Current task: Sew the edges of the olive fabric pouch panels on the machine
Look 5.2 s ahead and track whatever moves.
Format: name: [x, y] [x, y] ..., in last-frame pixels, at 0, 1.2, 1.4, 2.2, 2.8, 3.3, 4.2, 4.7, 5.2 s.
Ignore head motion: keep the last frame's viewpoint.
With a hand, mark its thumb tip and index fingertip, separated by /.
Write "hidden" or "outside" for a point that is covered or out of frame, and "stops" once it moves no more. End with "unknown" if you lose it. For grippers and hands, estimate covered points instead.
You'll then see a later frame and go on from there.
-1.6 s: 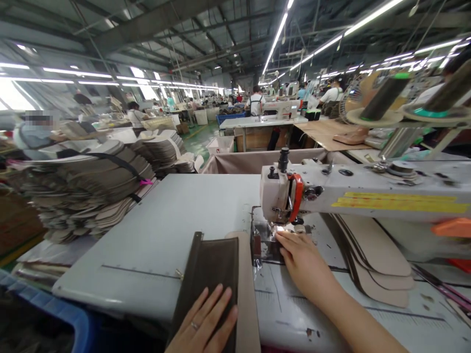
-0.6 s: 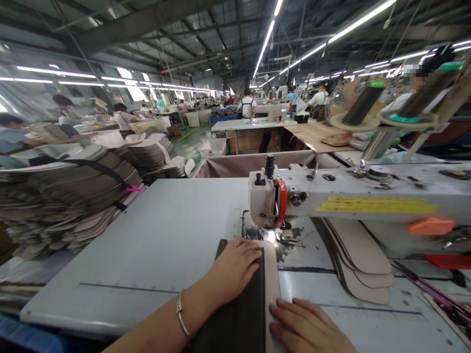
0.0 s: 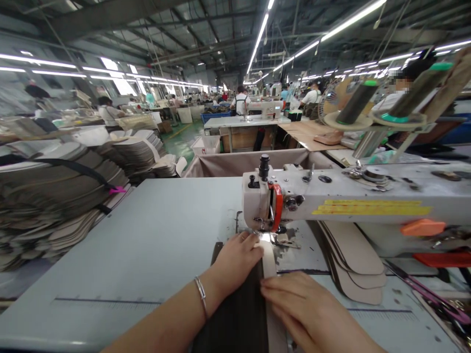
olive fabric pouch panel with beige backing: [244, 299] [244, 295] [243, 296] [242, 289] [242, 287] [240, 293] [242, 283] stops
left hand: [259, 256]/[263, 253] [260, 249]/[263, 249] [256, 243]/[258, 247] [254, 251]/[256, 268] [252, 247]/[256, 262] [236, 229]/[239, 221] [256, 258]/[262, 248] [253, 250]/[256, 236] [253, 243]/[254, 236]

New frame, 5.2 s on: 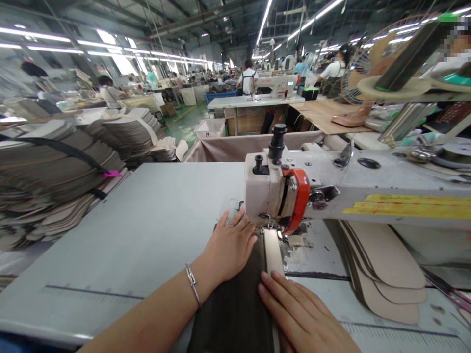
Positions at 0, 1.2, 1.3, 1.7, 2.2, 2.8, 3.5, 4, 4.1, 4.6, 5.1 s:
olive fabric pouch panel with beige backing: [238, 282] [245, 283] [243, 281] [243, 267] [244, 263] [243, 248] [240, 220] [241, 207] [241, 206] [238, 204] [236, 204]
left hand: [256, 238]/[258, 229] [264, 298]/[273, 272] [264, 281]/[272, 258] [261, 261]/[269, 244] [253, 340]/[274, 332] [255, 314]/[271, 308] [258, 268]/[266, 261] [260, 246]/[265, 245] [260, 245]/[265, 243] [255, 238]/[262, 239] [255, 237]/[262, 239]
right hand: [294, 319]/[262, 292] [295, 343]/[275, 321] [294, 340]/[274, 319] [289, 320]/[269, 298] [296, 342]/[279, 322] [289, 326]/[271, 302] [279, 286]/[266, 265] [274, 265]/[264, 245] [274, 264]/[264, 244] [274, 257]/[264, 237] [274, 255]/[264, 239]

